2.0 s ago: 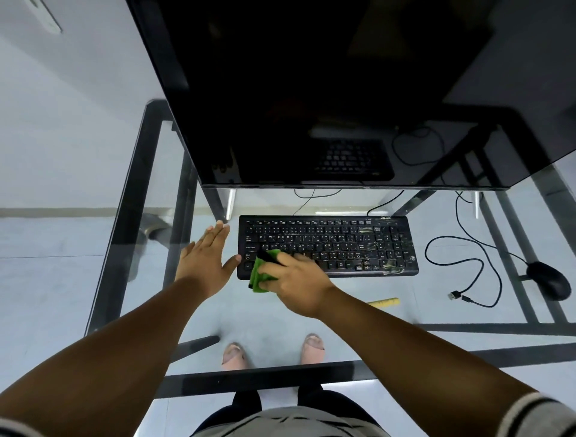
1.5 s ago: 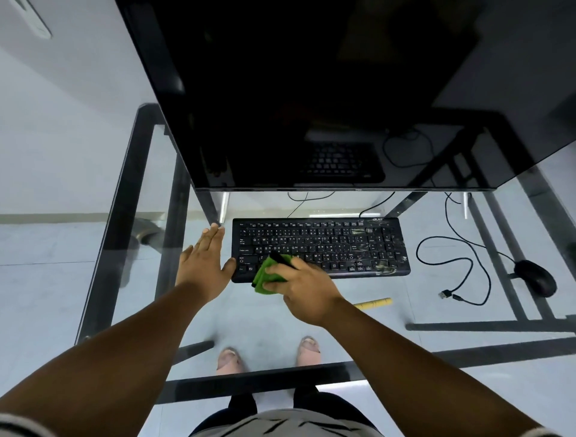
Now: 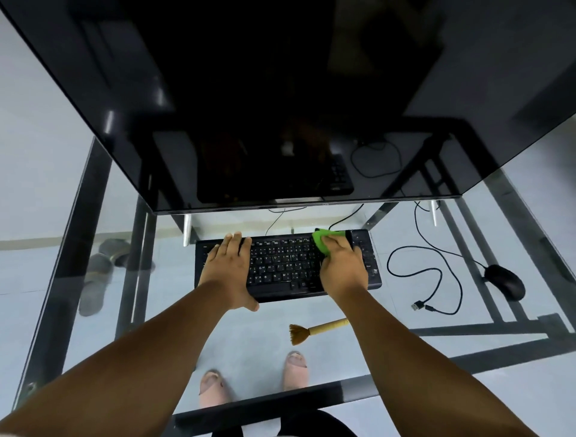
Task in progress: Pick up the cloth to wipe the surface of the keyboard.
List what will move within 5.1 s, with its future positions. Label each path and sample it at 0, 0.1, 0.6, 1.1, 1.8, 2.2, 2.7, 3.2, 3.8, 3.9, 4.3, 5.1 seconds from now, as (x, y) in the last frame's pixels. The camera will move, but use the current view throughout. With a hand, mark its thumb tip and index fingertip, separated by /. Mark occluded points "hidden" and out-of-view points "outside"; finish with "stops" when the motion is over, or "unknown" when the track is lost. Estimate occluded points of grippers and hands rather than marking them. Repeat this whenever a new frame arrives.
green cloth with black trim: (326, 240) (317, 237) (281, 235) (274, 234) (319, 240) (344, 233) (342, 234) (349, 239) (342, 256) (322, 260) (303, 259) (303, 258)
left hand: (260, 303)/(247, 233) (261, 304)/(248, 233) (262, 304)/(244, 232) (248, 303)/(220, 234) (271, 299)/(245, 234) (303, 295)/(283, 230) (304, 296)/(283, 230) (303, 295)/(283, 229) (304, 296)/(284, 229) (305, 296)/(283, 230) (275, 300)/(246, 232) (254, 305)/(226, 236)
right hand: (332, 258)/(324, 236) (321, 255)/(313, 231) (296, 259)/(274, 229) (286, 262)/(268, 230) (328, 259)/(314, 235) (349, 251)/(340, 228) (349, 253)/(338, 231) (361, 255)/(343, 236) (346, 277)/(333, 256) (334, 281)/(316, 260) (312, 280)/(297, 257) (320, 276)/(300, 263)

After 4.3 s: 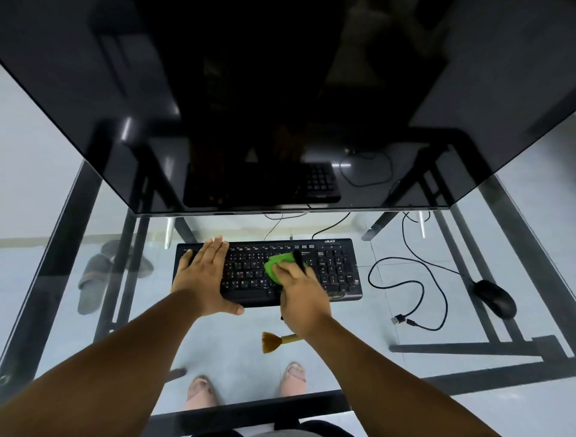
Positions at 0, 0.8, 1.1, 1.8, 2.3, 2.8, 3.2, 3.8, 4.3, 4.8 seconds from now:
green cloth with black trim: (279, 266) (280, 265) (239, 260) (313, 278) (306, 287) (279, 296) (276, 295) (243, 296) (261, 291) (329, 292)
left hand: (248, 306)/(224, 237) (226, 310)/(203, 240) (226, 310)/(203, 239) (228, 311)/(204, 240) (229, 313)/(205, 240) (227, 315)/(205, 242) (225, 314)/(205, 241) (168, 284)/(159, 254) (168, 280)/(157, 256) (283, 304)/(264, 237)
right hand: (287, 288)/(274, 263) (296, 284)/(277, 270) (256, 278)/(238, 261) (334, 289)/(312, 288) (324, 302)/(306, 302) (301, 314)/(284, 318) (295, 310)/(277, 314) (259, 309)/(240, 312) (277, 300)/(261, 303) (340, 309)/(329, 284)

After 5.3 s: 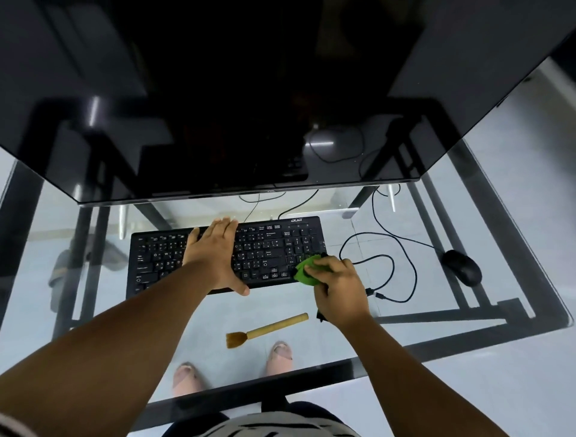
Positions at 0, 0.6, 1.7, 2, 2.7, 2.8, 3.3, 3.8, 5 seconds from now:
green cloth with black trim: (308, 271) (312, 272) (280, 273) (297, 268) (306, 226) (305, 224) (299, 221) (284, 227) (290, 235)
small wooden-handled brush: (267, 329) (286, 323) (232, 326) stops
left hand: (250, 289)/(234, 216) (281, 326)/(273, 305) (260, 294)/(243, 231) (250, 291)/(236, 223) (251, 293)/(237, 221) (250, 293)/(237, 221) (250, 293)/(237, 220) (250, 292)/(237, 220) (228, 292)/(205, 219)
right hand: (321, 283)/(307, 268) (321, 276)/(309, 261) (297, 287)/(281, 270) (311, 278)/(297, 263) (318, 235)/(312, 219) (317, 233)/(312, 216) (312, 229)/(301, 214) (301, 239)/(285, 222) (299, 245)/(293, 231)

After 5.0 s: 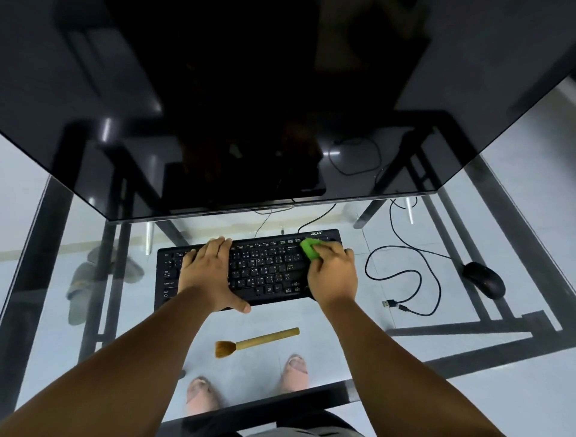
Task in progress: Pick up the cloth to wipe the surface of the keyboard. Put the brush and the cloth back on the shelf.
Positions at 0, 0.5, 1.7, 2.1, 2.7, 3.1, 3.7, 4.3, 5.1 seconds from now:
green cloth with black trim: (311, 249) (312, 251) (329, 275) (273, 297) (283, 296) (312, 294) (281, 329) (286, 339) (268, 333)
small wooden-handled brush: (257, 341) (257, 341) (257, 341) (257, 341) (257, 341) (271, 338) (236, 350) (234, 355) (232, 364)
left hand: (253, 306)/(229, 234) (253, 307)/(229, 234) (315, 262)/(315, 257) (262, 269)/(265, 264) (223, 315)/(225, 318) (257, 353)/(264, 334) (233, 350)/(237, 343) (234, 354)/(238, 347) (248, 340)/(248, 338)
right hand: (320, 259)/(314, 245) (325, 267)/(313, 247) (343, 273)/(338, 266) (279, 306)/(273, 292) (289, 301)/(283, 280) (316, 285)/(314, 269) (285, 322)/(281, 301) (286, 327)/(285, 309) (271, 322)/(267, 301)

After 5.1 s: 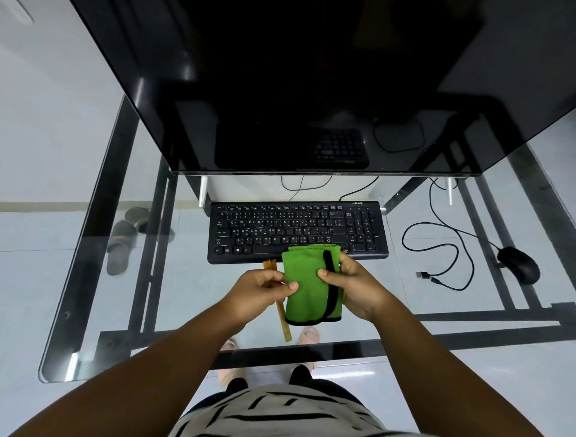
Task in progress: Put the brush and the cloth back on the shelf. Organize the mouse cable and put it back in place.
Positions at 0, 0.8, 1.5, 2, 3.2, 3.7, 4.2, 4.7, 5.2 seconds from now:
green cloth with black trim: (311, 284) (229, 303) (252, 304) (250, 304) (262, 282) stops
black keyboard: (297, 232) (297, 232) (297, 232) (297, 232) (301, 201) (298, 197) stops
small wooden-handled brush: (280, 305) (275, 302) (297, 298) (301, 262) stops
black wired mouse: (518, 265) (518, 265) (518, 265) (518, 265) (518, 265) (518, 265) (518, 265) (526, 255) (524, 249)
left hand: (296, 285)/(294, 285) (231, 297)/(233, 282) (244, 307)/(237, 294) (247, 294)/(218, 280) (230, 200)/(227, 202) (232, 195)/(231, 194) (278, 214)/(262, 193) (385, 229)/(374, 196) (383, 227)/(371, 195)
right hand: (317, 274)/(312, 257) (264, 302)/(285, 293) (289, 302)/(304, 296) (307, 263)/(320, 272) (374, 195)/(374, 200) (367, 191)/(369, 195) (417, 191)/(420, 183) (514, 251)/(517, 228) (504, 263)/(509, 244)

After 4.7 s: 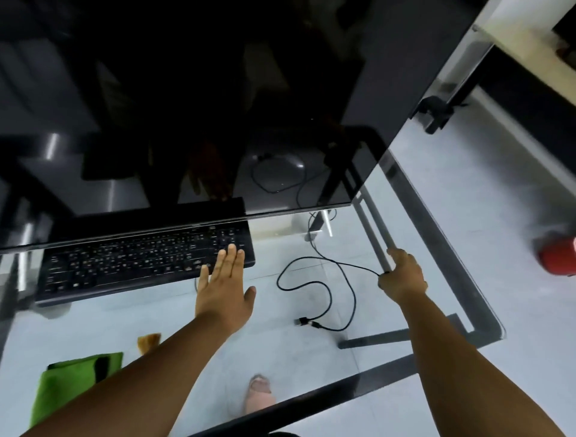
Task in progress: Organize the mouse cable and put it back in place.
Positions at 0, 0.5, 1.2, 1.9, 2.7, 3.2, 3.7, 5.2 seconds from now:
black wired mouse: (396, 280) (391, 275) (323, 228) (306, 220) (299, 225) stops
short black USB cable: (317, 286) (317, 286) (317, 286) (317, 286) (315, 284) (296, 285) (259, 306) (250, 323)
left hand: (251, 280)/(236, 245) (254, 276)/(237, 243) (235, 268)/(209, 237) (231, 271)/(206, 240) (217, 283)/(214, 265) (239, 276)/(246, 278) (213, 259)/(223, 273) (48, 261)/(55, 244)
right hand: (386, 277)/(388, 252) (383, 290)/(387, 268) (309, 235)/(329, 229) (288, 228)/(311, 224) (316, 260)/(313, 251) (304, 245)/(301, 248) (288, 229)/(281, 232) (197, 296)/(202, 308)

